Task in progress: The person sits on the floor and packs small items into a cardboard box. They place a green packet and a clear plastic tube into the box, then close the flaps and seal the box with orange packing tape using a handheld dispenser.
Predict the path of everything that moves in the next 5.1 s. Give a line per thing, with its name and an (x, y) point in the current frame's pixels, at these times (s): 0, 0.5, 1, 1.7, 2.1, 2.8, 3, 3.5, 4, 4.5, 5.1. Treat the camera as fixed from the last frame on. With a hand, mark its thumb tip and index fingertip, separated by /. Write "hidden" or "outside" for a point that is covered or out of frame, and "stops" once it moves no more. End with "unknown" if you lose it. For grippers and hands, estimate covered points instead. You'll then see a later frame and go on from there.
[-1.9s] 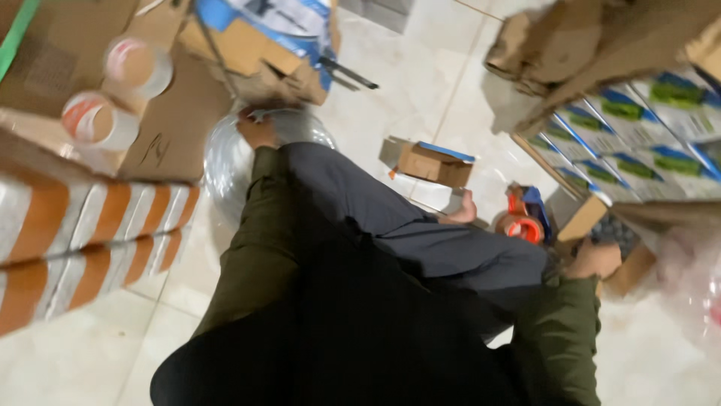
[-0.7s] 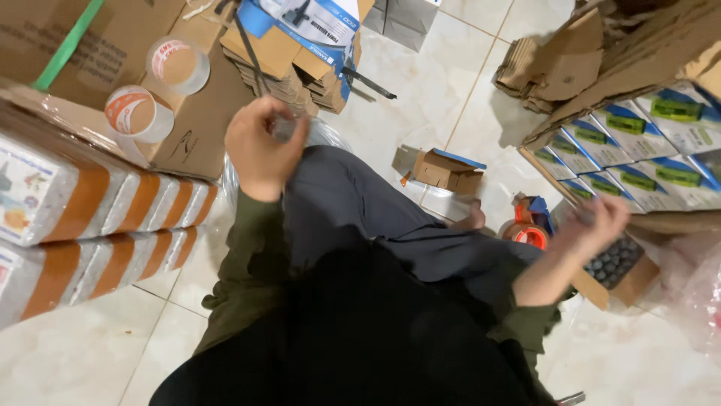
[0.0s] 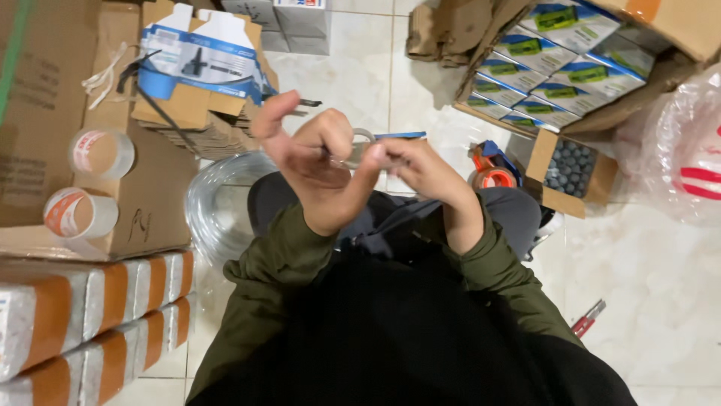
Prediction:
small blue cardboard box: (400, 141) (400, 141) (402, 147) (404, 153) (407, 158) (411, 153) (413, 148) (413, 147) (416, 139) (416, 141) (427, 148)
short clear plastic tube: (363, 144) (367, 140) (419, 151) (374, 162) (381, 162) (392, 163) (395, 163) hidden hidden hidden (401, 165)
small grey air stone: (386, 136) (421, 128) (452, 120) hidden hidden hidden hidden hidden hidden hidden (391, 163)
left hand: (381, 153)/(295, 107) (396, 191)/(397, 217) (394, 146)/(398, 145) (374, 163)/(371, 144) (382, 154)/(373, 143) (383, 156)/(387, 140) (382, 160)/(393, 140) (380, 163)/(395, 137) (398, 163)/(393, 135) (396, 168)/(386, 141) (387, 180)/(393, 153)
right hand: (380, 173)/(364, 158) (378, 193)/(386, 190) (479, 147)/(443, 147) (361, 156)/(371, 157) (382, 165)/(381, 155) (410, 173)/(400, 168) (413, 182)/(401, 178) (399, 176)/(396, 163) (400, 158)/(404, 164) (413, 160)/(409, 157) (564, 27)/(617, 35)

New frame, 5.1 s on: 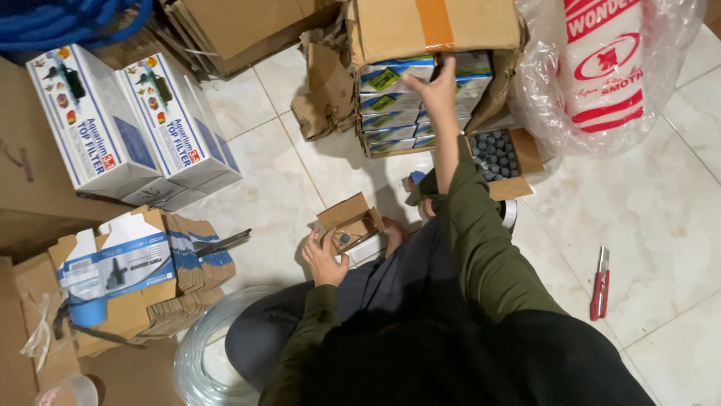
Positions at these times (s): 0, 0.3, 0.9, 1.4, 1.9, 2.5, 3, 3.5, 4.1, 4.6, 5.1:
small blue cardboard box: (351, 229) (352, 231) (324, 252) stops
white, blue and green product box: (397, 77) (407, 85) (364, 238) (326, 273) (309, 270) (325, 284) (324, 295) (320, 313) (312, 316) (307, 265) (280, 264)
green plastic air pump: hidden hidden hidden hidden (309, 285) (334, 289) (340, 288) (350, 300) (357, 296) (392, 233) (350, 236)
left hand: (345, 260)/(335, 235) (344, 259)/(333, 235) (375, 269)/(345, 229) (351, 294)/(306, 265) (326, 293)/(285, 269) (338, 307)/(315, 268) (328, 342)/(325, 273) (317, 356)/(333, 285) (314, 347)/(325, 289) (318, 295)/(290, 255) (308, 266)/(255, 261)
right hand: (398, 78)/(445, 58) (413, 100)/(455, 78) (364, 252)/(356, 214) (345, 260)/(327, 250) (338, 291)/(336, 292) (342, 283)/(319, 278) (351, 285)/(345, 283) (364, 308)/(374, 300) (369, 334)/(340, 281) (415, 261)/(377, 227) (363, 258)/(337, 222)

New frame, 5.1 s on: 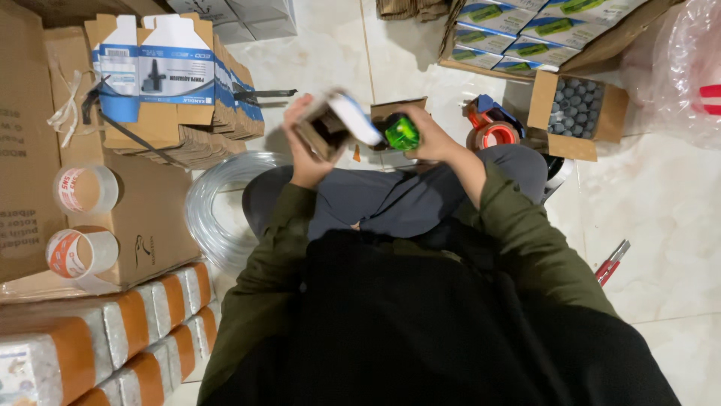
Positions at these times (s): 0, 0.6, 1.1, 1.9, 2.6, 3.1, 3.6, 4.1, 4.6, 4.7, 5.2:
small blue cardboard box: (399, 118) (399, 118) (399, 118) (399, 118) (399, 111) (386, 118) (385, 116) (391, 113) (388, 123) (384, 122) (377, 112)
white, blue and green product box: (329, 126) (313, 115) (321, 111) (372, 18) stops
green plastic air pump: (400, 132) (385, 134) (382, 133) (383, 139) (390, 135) (380, 142) (380, 139) (379, 138) (375, 141) hidden hidden
left hand: (353, 142)/(303, 115) (344, 125)/(284, 123) (351, 127)/(296, 116) (366, 102)/(346, 73) (373, 145)/(373, 125) (371, 138)/(372, 128) (392, 148)/(369, 124) (389, 148)/(373, 128) (387, 148)/(373, 126) (377, 146)/(369, 125) (370, 148)/(351, 112)
right hand: (404, 161)/(393, 112) (382, 155)/(381, 124) (379, 146)/(382, 127) (386, 146)/(387, 138) (418, 135)/(422, 126) (393, 151)/(392, 125) (402, 129)/(415, 113) (418, 146)/(421, 137) (390, 158)/(393, 132) (393, 163)/(381, 136) (374, 155)/(364, 138)

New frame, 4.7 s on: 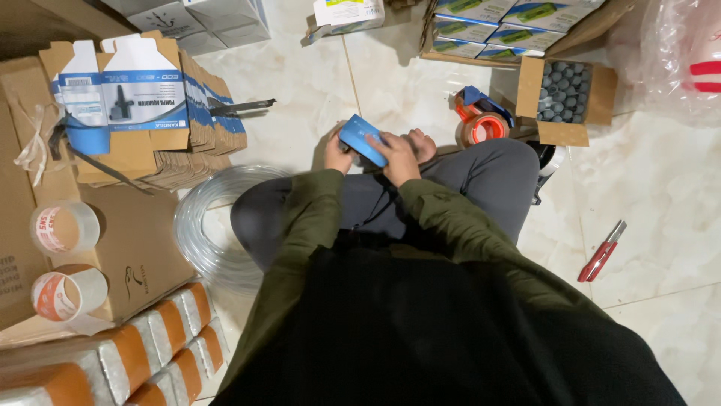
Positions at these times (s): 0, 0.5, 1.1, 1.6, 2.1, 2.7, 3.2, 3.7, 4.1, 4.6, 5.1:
small blue cardboard box: (365, 141) (360, 137) (359, 139) (360, 139) (373, 141) (361, 121) (361, 119) (347, 113) (357, 120) (347, 124) (331, 120)
blue and orange tape dispenser: (480, 118) (480, 118) (480, 118) (480, 118) (480, 118) (482, 115) (439, 92) (367, 106) (383, 120) (362, 117) (364, 116)
left hand: (364, 150)/(354, 129) (357, 152)/(335, 116) (348, 146)/(332, 118) (351, 134)/(342, 120) (352, 157)/(365, 112) (352, 142)/(363, 103) (347, 140)/(363, 98) (347, 140)/(357, 93) (347, 144)/(357, 99) (352, 153)/(360, 109) (351, 156)/(359, 117)
right hand: (382, 165)/(367, 140) (362, 160)/(350, 144) (367, 167)/(348, 151) (372, 169)/(349, 153) (441, 127)/(425, 101) (487, 142)/(494, 104) (450, 104)/(458, 93) (390, 142)/(371, 112) (407, 153)/(386, 126) (385, 155)/(367, 121) (383, 151)/(365, 120)

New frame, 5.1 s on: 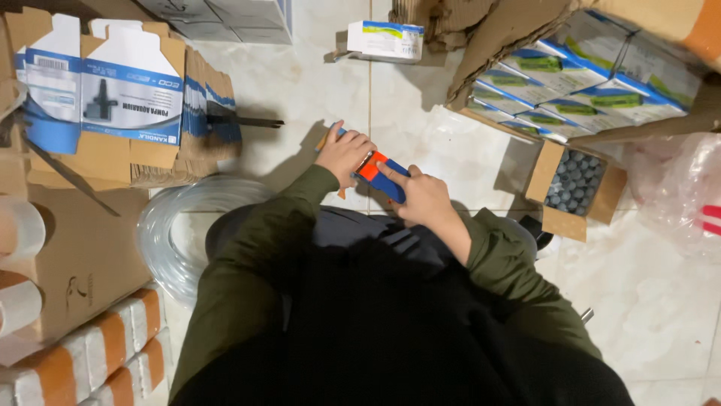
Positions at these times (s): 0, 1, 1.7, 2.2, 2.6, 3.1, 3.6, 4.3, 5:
small blue cardboard box: (341, 149) (351, 160) (342, 152) (337, 152) (329, 138) (337, 145) (330, 150) (340, 149) (351, 150)
blue and orange tape dispenser: (384, 176) (381, 182) (379, 181) (365, 177) (375, 174) (468, 176) stops
left hand: (354, 193)/(373, 156) (348, 196)/(362, 148) (341, 179)/(349, 137) (320, 171)/(340, 126) (328, 173)/(357, 134) (346, 181)/(336, 134) (325, 157)/(291, 140) (333, 154)/(308, 142) (309, 150)/(317, 137)
right hand: (393, 210)/(381, 172) (391, 215)/(378, 175) (389, 214)/(379, 175) (377, 205)/(364, 174) (373, 198)/(363, 167) (468, 184)/(462, 150) (348, 184)/(358, 151) (348, 195)/(354, 164) (390, 167)/(380, 152)

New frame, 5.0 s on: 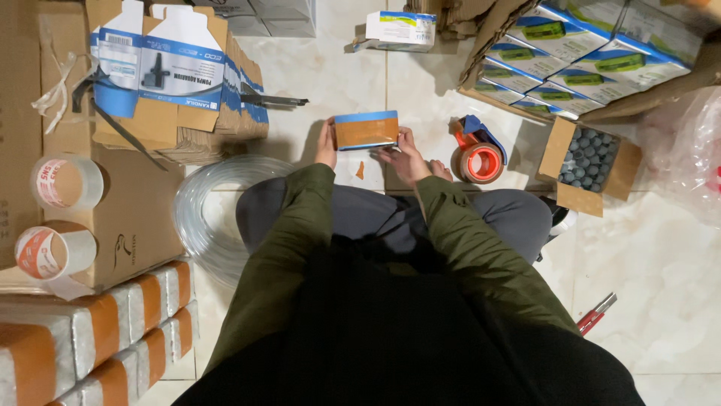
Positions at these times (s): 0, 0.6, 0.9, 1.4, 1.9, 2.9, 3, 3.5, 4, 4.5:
small blue cardboard box: (366, 131) (366, 142) (377, 112) (335, 8) (332, 3) stops
white, blue and green product box: (401, 30) (401, 30) (401, 30) (401, 30) (393, 6) outside stops
flat blue and white box blank: (158, 65) (158, 65) (158, 65) (158, 65) (158, 65) (158, 65) (158, 65) (158, 65) (160, 74) (296, 135)
left hand: (327, 125)/(334, 115) (334, 130)/(320, 128) (352, 141)/(322, 133) (362, 154)/(320, 130) (363, 157)/(323, 133) (281, 157)/(275, 153) (237, 180)/(215, 172) (201, 216)/(190, 211) (240, 122)/(209, 91) (232, 173)/(242, 155)
right hand: (401, 136)/(393, 126) (371, 173)/(383, 132) (361, 143)/(396, 121) (308, 29)/outside (369, 39)/outside (405, 177)/(411, 162) (394, 191)/(396, 177) (389, 202)/(388, 192) (389, 201)/(388, 192) (393, 198)/(403, 169)

